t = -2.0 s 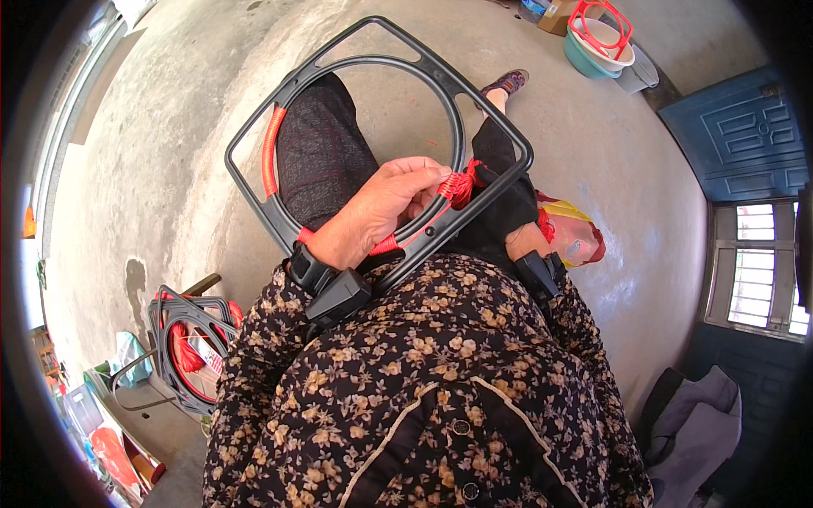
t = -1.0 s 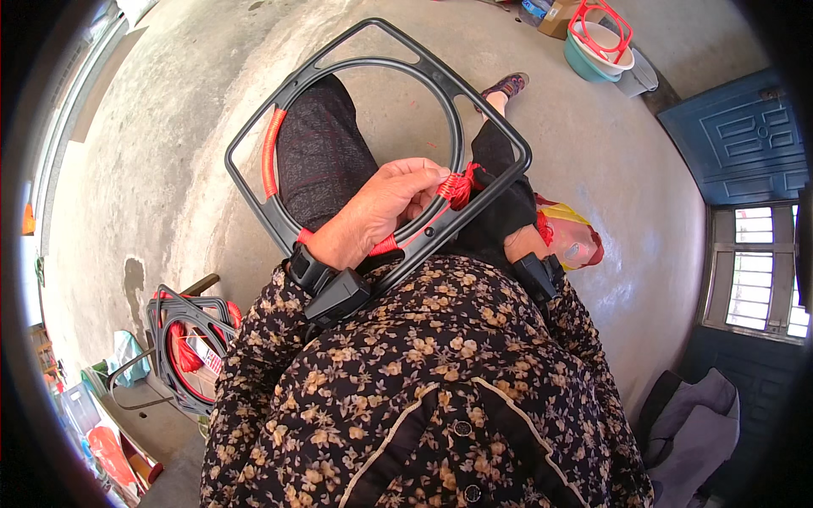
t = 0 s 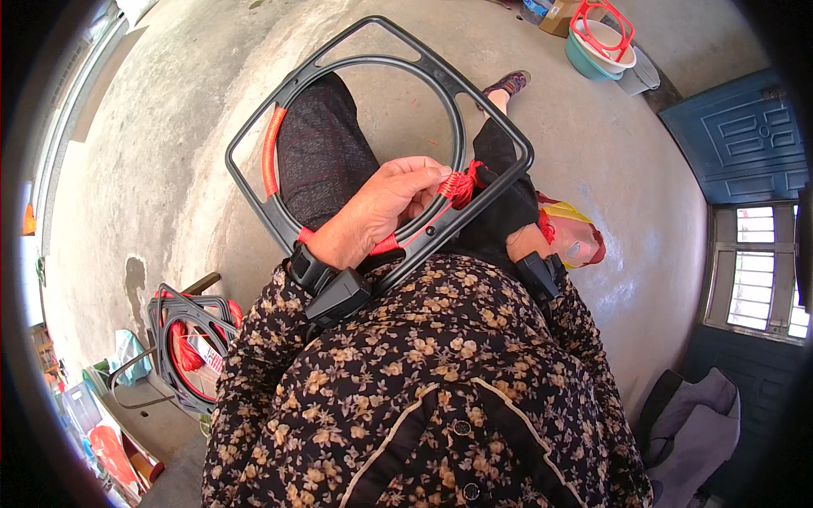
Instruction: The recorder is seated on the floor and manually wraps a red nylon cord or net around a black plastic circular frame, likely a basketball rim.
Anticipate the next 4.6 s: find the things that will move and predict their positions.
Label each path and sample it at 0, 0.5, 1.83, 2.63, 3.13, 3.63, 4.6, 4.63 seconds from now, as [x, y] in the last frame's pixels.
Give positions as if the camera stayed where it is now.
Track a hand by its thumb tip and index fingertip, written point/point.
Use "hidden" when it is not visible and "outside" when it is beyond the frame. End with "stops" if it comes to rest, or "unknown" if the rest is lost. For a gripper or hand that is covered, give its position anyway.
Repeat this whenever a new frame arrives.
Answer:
bundle of red nylon cord: [464, 187] [464, 186] [462, 186] [463, 186] [472, 180] [561, 206] [554, 270] [554, 270]
left hand: [442, 170]/[445, 183] [443, 168]/[445, 182] [440, 168]/[441, 183] [441, 169]/[442, 184] [440, 168]/[441, 181] [445, 173]/[447, 188] [457, 192]/[456, 208] [456, 190]/[455, 205]
right hand: [473, 175]/[471, 173] [474, 178]/[469, 178] [472, 178]/[465, 175] [471, 185]/[464, 183] [508, 195]/[503, 196] [588, 193]/[574, 189] [576, 230]/[558, 217] [581, 234]/[562, 220]

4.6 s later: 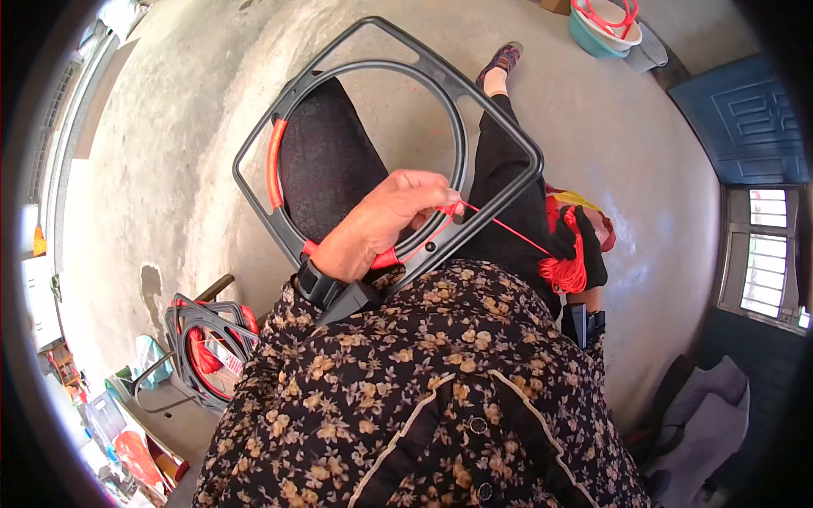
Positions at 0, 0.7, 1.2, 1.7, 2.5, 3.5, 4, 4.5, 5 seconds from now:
black plastic frame with circular rim: [376, 161] [404, 182] [397, 180] [371, 178] [385, 179] [361, 178] [366, 178] [384, 181] [369, 178]
bundle of red nylon cord: [564, 264] [442, 176] [510, 237] [547, 292] [492, 173] [577, 255] [564, 247] [504, 203] [511, 210]
left hand: [457, 193]/[457, 209] [484, 243]/[485, 249] [481, 235]/[487, 246] [449, 200]/[453, 214] [471, 226]/[466, 237] [442, 195]/[448, 205] [445, 193]/[444, 205] [468, 212]/[473, 213] [451, 202]/[454, 213]
right hand: [591, 227]/[571, 213] [503, 246]/[501, 236] [504, 238]/[503, 222] [582, 256]/[556, 235] [520, 230]/[512, 213] [609, 222]/[590, 218] [583, 204]/[572, 199] [490, 232]/[477, 213] [518, 220]/[511, 203]

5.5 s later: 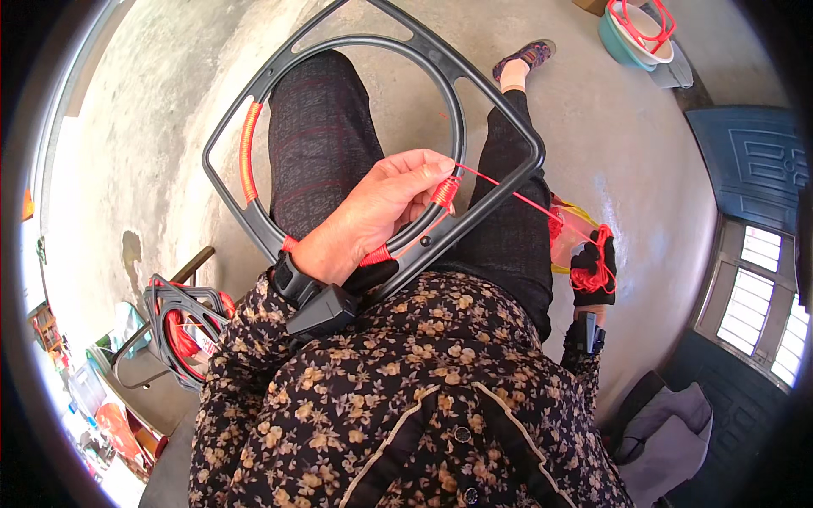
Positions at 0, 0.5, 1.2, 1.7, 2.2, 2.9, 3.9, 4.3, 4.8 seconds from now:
black plastic frame with circular rim: [360, 150] [376, 152] [379, 155] [359, 149] [371, 150] [363, 147] [375, 149] [374, 149] [356, 148]
bundle of red nylon cord: [593, 267] [518, 150] [500, 195] [590, 250] [507, 141] [512, 177] [431, 136] [503, 194] [589, 219]
left hand: [445, 159]/[453, 174] [463, 180]/[464, 191] [466, 198]/[473, 199] [450, 164]/[457, 180] [461, 179]/[464, 189] [448, 170]/[457, 181] [462, 181]/[467, 185] [460, 188]/[464, 187] [445, 163]/[449, 179]
right hand: [608, 240]/[596, 236] [538, 160]/[537, 143] [499, 194]/[498, 178] [596, 226]/[596, 207] [516, 155]/[511, 148] [534, 198]/[519, 196] [489, 207]/[491, 198] [482, 184]/[485, 178] [617, 181]/[603, 181]

